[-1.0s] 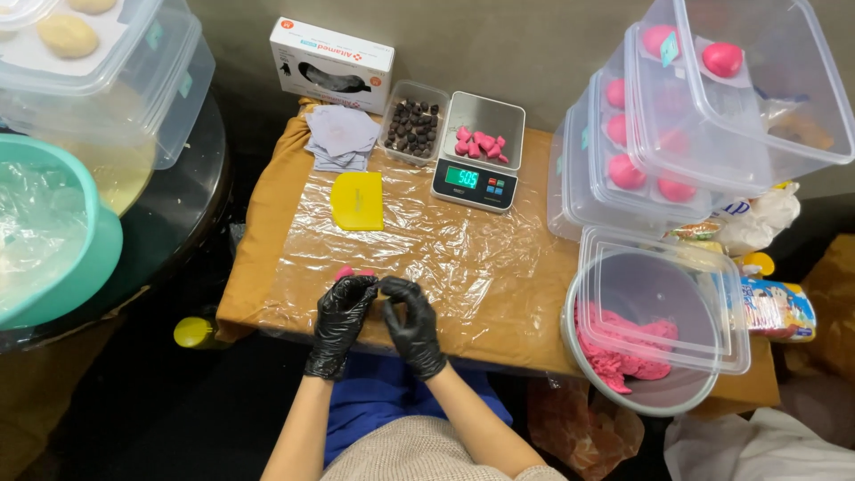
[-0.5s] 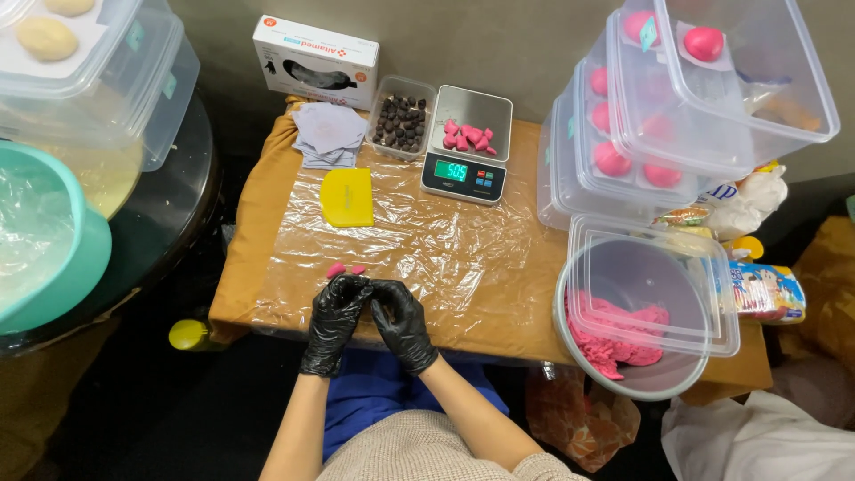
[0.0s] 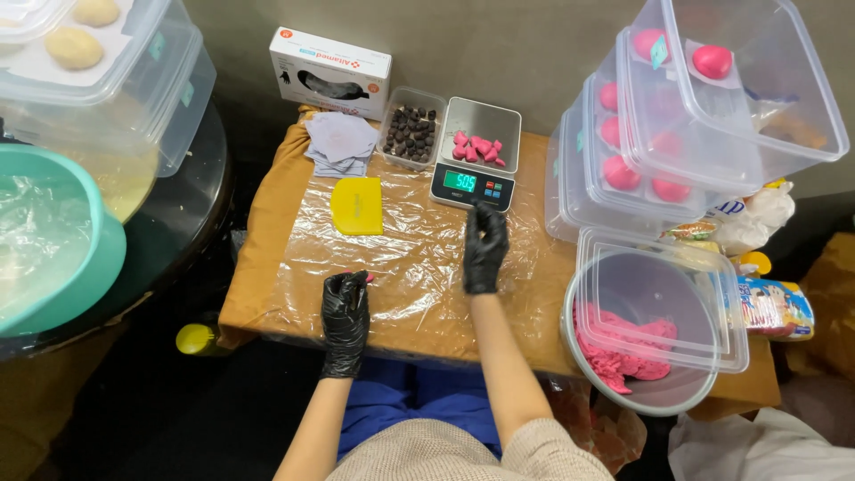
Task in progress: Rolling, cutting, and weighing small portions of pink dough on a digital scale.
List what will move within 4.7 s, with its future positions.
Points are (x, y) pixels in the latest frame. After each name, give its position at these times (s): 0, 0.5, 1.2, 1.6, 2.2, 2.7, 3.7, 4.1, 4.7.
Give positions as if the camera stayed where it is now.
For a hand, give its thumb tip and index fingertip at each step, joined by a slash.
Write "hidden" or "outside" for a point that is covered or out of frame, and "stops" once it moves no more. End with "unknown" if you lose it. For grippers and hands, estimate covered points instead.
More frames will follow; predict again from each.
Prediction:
tiny pink dough bit: (497, 146) (499, 146) (434, 224) (383, 287) (382, 289) (381, 291) (477, 179) (505, 147) (499, 146)
left hand: (365, 281)/(366, 273) (361, 280)/(360, 270) (376, 293)/(374, 282) (382, 288)/(378, 279) (377, 290)/(374, 279) (376, 292)/(373, 282) (370, 287)/(367, 279) (373, 285)/(368, 278) (362, 285)/(358, 279)
right hand: (471, 211)/(473, 206) (502, 157)/(509, 159) (382, 286)/(386, 281) (383, 288)/(384, 282) (382, 289)/(382, 283) (380, 292)/(380, 287) (517, 151)/(519, 147) (509, 145)/(510, 142) (502, 190)/(502, 186)

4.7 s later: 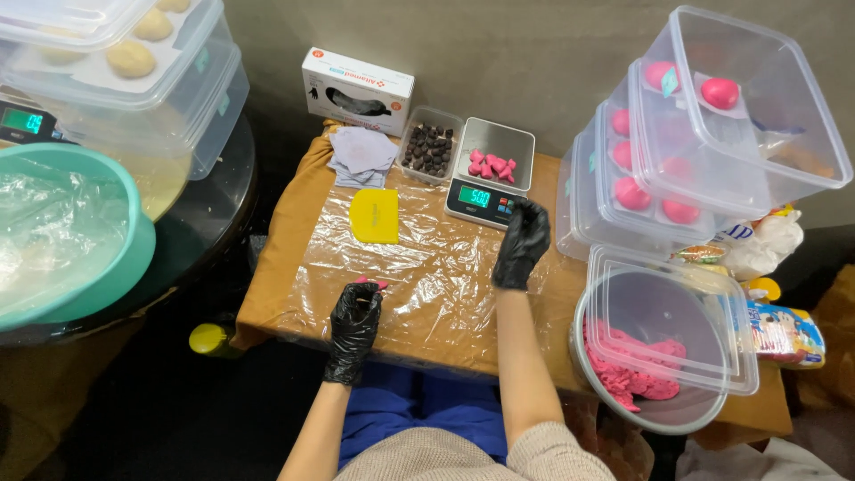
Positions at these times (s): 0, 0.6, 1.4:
left hand: (378, 290)/(375, 285) (383, 286)/(380, 286) (360, 262)/(365, 252)
right hand: (516, 206)/(517, 201) (435, 311)/(431, 302) (437, 313)/(429, 304)

